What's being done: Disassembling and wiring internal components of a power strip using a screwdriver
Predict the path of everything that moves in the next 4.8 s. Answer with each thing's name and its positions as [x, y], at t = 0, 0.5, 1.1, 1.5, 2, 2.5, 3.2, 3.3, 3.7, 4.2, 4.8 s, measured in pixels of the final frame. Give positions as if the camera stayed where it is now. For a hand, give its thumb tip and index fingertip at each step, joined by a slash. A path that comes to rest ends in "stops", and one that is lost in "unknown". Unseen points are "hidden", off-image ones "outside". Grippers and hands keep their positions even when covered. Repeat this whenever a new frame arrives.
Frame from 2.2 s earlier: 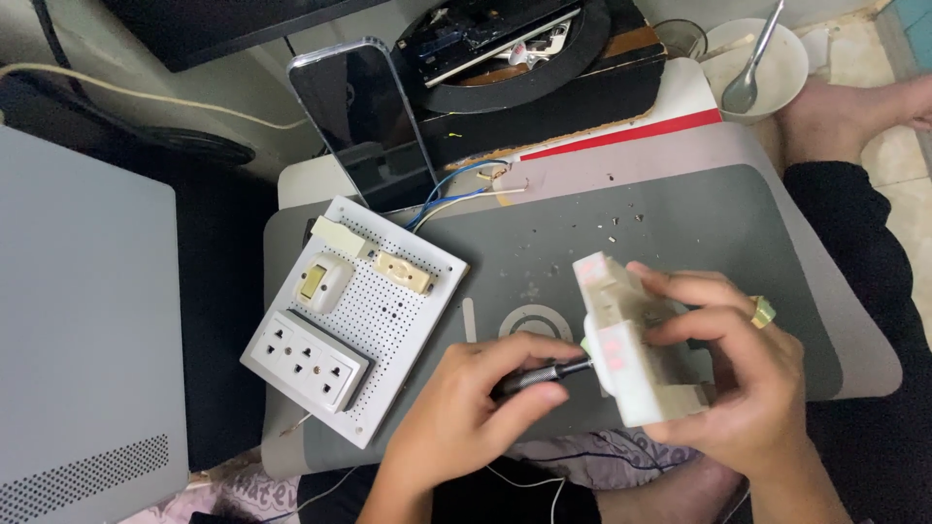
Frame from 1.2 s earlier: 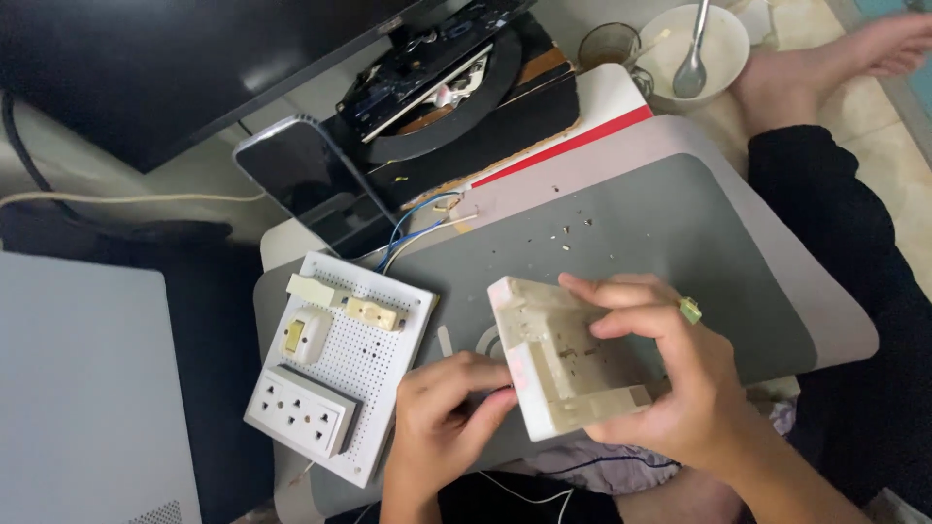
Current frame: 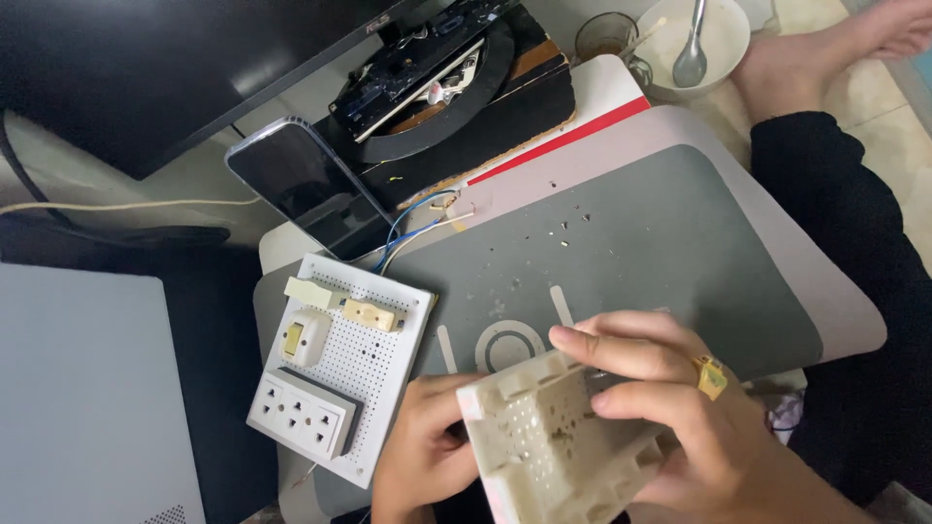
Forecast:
black precision screwdriver: [457, 431] [465, 411] [480, 401] [479, 400] [497, 384] [509, 373] [435, 389] [439, 391] [433, 402] [461, 401] [464, 431]
narrow power strip board with green switch: [556, 442] [562, 399] [563, 332] [561, 340] [551, 339] [555, 337] [525, 381] [516, 386] [568, 362] [576, 360] [585, 414]
left hand: [511, 414]/[512, 414] [502, 395]/[510, 398] [504, 402]/[505, 387] [490, 400]/[507, 387] [494, 398]/[486, 388] [495, 392]/[496, 385] [511, 445]/[478, 359] [517, 449]/[481, 366] [433, 415]/[448, 368] [458, 415]/[455, 382] [493, 443]/[498, 412]
right hand: [576, 479]/[610, 408] [570, 418]/[607, 367] [597, 412]/[569, 313] [609, 401]/[580, 338] [590, 396]/[569, 334] [597, 396]/[573, 334] [571, 446]/[544, 337] [558, 450]/[523, 339] [615, 354]/[544, 279] [619, 376]/[561, 290] [630, 513]/[587, 400]

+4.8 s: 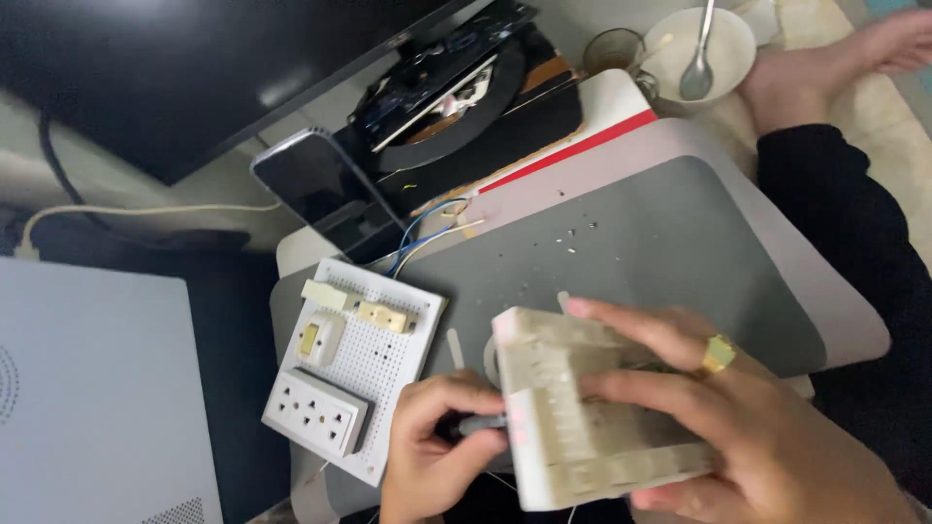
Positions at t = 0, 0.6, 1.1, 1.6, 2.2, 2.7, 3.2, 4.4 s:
black precision screwdriver: [475, 424] [474, 429] [527, 377] [449, 352] [421, 339] [408, 335] [263, 387] [232, 349]
narrow power strip board with green switch: [590, 408] [612, 416] [592, 356] [567, 370] [517, 371] [503, 365] [564, 372] [455, 386]
left hand: [502, 435]/[507, 408] [495, 444]/[507, 414] [509, 396]/[512, 374] [514, 389]/[487, 348] [465, 357]/[454, 323] [447, 343]/[443, 357] [277, 396]/[311, 375] [313, 358]/[276, 347]
right hand: [632, 501]/[592, 394] [639, 513]/[584, 401] [635, 418]/[577, 337] [631, 336]/[570, 332] [611, 328]/[539, 367] [601, 456]/[576, 312] [661, 394]/[603, 331] [374, 316]/[392, 293]

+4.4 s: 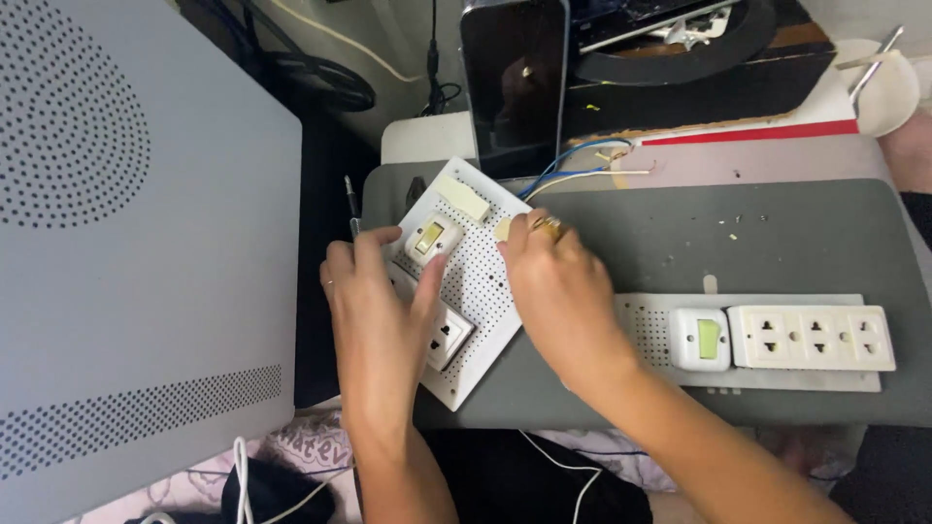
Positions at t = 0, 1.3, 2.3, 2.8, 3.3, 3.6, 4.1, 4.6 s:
black precision screwdriver: [354, 221] [349, 235] [360, 232] [358, 246] [404, 233] [435, 255] [506, 295] [555, 302]
square perforated socket board: [459, 284] [469, 285] [468, 282] [472, 281] [504, 309] [518, 299] [538, 278] [538, 278]
beige fuse cover: [505, 230] [687, 170] [719, 256] [610, 233] [604, 342] [642, 339] hidden hidden
left hand: [441, 261]/[396, 236] [429, 263]/[402, 241] [430, 268]/[400, 243] [442, 294]/[401, 256] [452, 301]/[453, 247] [442, 293]/[426, 219] [515, 304]/[498, 285] [569, 314]/[541, 274]
right hand: [506, 239]/[533, 221] [707, 204]/[711, 150] [726, 278]/[717, 238] [612, 251]/[602, 239] [609, 364]/[602, 342] [641, 353]/[639, 321] [680, 365]/[641, 327] [588, 374]/[608, 331]

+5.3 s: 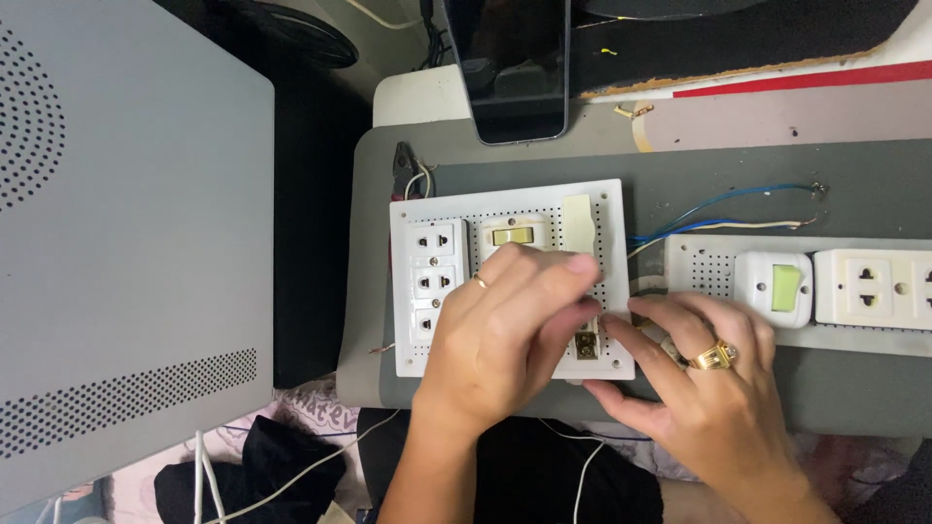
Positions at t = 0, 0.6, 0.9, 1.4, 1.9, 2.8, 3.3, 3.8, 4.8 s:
left hand: [587, 297]/[583, 264] [579, 310]/[597, 273] [593, 315]/[612, 267] [590, 318]/[606, 267] [591, 312]/[583, 258] [610, 334]/[608, 297] [603, 317]/[639, 302] [589, 314]/[623, 289] [623, 335]/[625, 284]

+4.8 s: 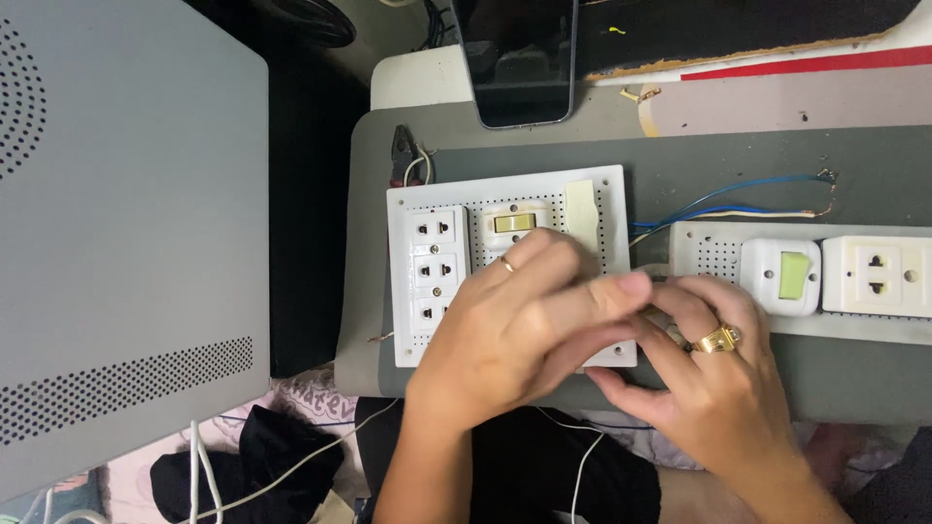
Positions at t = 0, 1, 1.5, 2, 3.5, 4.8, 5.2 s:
black precision screwdriver: hidden hidden [600, 343] [547, 306] [428, 310] [410, 233] [689, 295]
square perforated socket board: [510, 268] [509, 268] [508, 268] [508, 268] [510, 263] [446, 222] [446, 222]
beige fuse cover: hidden hidden hidden [673, 341] hidden [792, 377] [792, 377]
cream fuse holder base with wires: [590, 337] [590, 337] [590, 337] [590, 337] [485, 430] [499, 325] [709, 349]
left hand: [631, 325]/[636, 272] [605, 311]/[603, 264] [624, 370]/[587, 311] [583, 333]/[525, 262] [539, 496]/[476, 346] [555, 387]/[473, 262] [717, 385]/[743, 318]
right hand: [593, 346]/[624, 320] [590, 347]/[614, 308] [612, 376]/[636, 316] [660, 363]/[670, 357] [603, 364]/[617, 350] [564, 361]/[571, 348] [666, 445]/[735, 304]

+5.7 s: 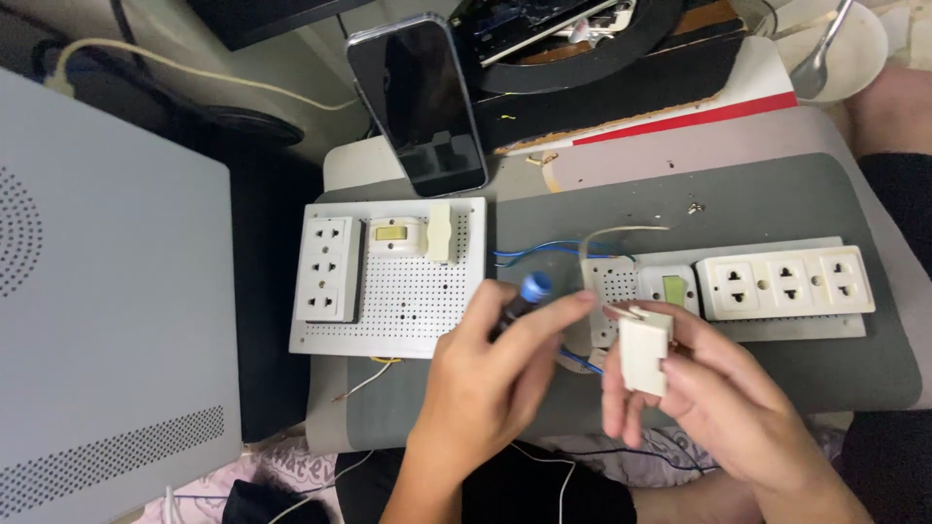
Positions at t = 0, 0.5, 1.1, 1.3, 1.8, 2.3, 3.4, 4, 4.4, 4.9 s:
black precision screwdriver: [524, 300] [489, 311] [574, 415] [576, 426] [615, 384] [603, 369] [572, 373] [567, 377] [572, 370] [603, 398]
cream fuse holder base with wires: [644, 349] [676, 377] [656, 372] [652, 377] [698, 368] [686, 359] [663, 354] [657, 361] [647, 357] hidden
left hand: [551, 330]/[583, 300] [497, 340]/[541, 313] [573, 460]/[542, 464] [576, 473]/[568, 481] [588, 395]/[590, 371] [591, 381]/[585, 356] [582, 398]/[576, 356] [585, 413]/[577, 358] [556, 380]/[565, 358] [580, 387]/[597, 371]
right hand: [666, 361]/[614, 314] [662, 397]/[674, 370] [671, 360]/[605, 336] [670, 364]/[620, 334] [699, 385]/[657, 364] [692, 377]/[666, 338] [669, 370]/[642, 337] [665, 377]/[639, 343] [656, 375]/[627, 340] [591, 415]/[596, 363]

